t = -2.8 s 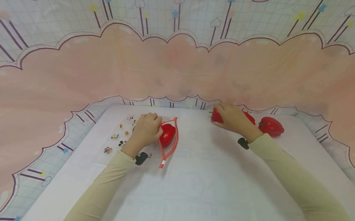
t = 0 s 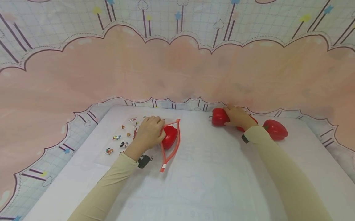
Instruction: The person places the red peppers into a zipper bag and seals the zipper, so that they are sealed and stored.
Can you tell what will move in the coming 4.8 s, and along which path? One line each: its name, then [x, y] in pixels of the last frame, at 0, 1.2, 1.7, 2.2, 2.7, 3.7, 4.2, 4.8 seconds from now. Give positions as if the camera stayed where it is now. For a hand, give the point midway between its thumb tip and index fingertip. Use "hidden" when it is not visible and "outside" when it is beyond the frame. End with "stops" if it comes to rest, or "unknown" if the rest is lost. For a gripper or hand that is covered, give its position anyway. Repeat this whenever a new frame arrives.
red bell pepper: [220, 117] [219, 118] [219, 118] [218, 119] [218, 119] [218, 119] [215, 119] [207, 121]
right hand: [220, 117] [221, 117] [220, 117] [220, 117] [221, 119] [222, 119] [218, 118] [211, 118]

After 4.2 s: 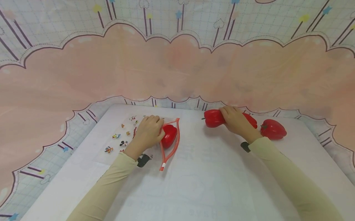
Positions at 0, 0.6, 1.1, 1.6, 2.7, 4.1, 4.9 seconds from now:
red bell pepper: [215, 118] [207, 120] [200, 123] [192, 129] [187, 130] [178, 135] [171, 135]
red bell pepper: [168, 136] [168, 136] [168, 136] [168, 136] [168, 136] [162, 137] [153, 145]
right hand: [218, 117] [211, 117] [203, 123] [195, 129] [190, 130] [182, 135] [172, 132]

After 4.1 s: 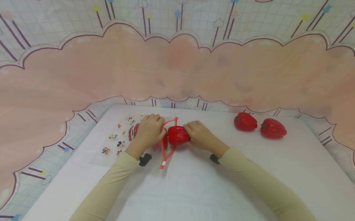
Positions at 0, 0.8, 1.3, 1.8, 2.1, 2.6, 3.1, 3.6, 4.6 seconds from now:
red bell pepper: [178, 135] [170, 135] [168, 134] stops
red bell pepper: [161, 138] [153, 145] hidden hidden hidden hidden hidden hidden hidden
right hand: [182, 135] [172, 132] [169, 132] [169, 132] [168, 130] [170, 130] [176, 129] [186, 126] [215, 119]

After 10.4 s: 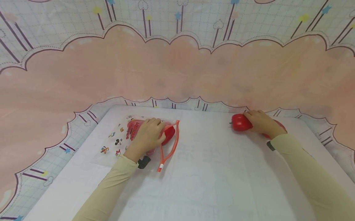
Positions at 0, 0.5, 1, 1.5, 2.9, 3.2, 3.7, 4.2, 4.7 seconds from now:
red bell pepper: [242, 123] [240, 122] [236, 120] [226, 120] [189, 132] [186, 133] [182, 135] [176, 136] [174, 136]
right hand: [242, 123] [242, 122] [239, 121] [228, 122] [191, 133] [187, 135] [183, 137] [178, 137] [174, 136]

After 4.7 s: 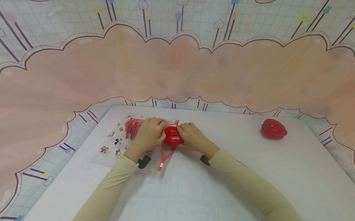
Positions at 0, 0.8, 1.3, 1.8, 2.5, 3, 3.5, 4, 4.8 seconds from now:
red bell pepper: [174, 136] [171, 136] [169, 136] [169, 136] stops
right hand: [174, 136] [170, 135] [168, 136] [169, 136] [166, 132] [169, 132] [173, 131] [179, 129] [207, 124]

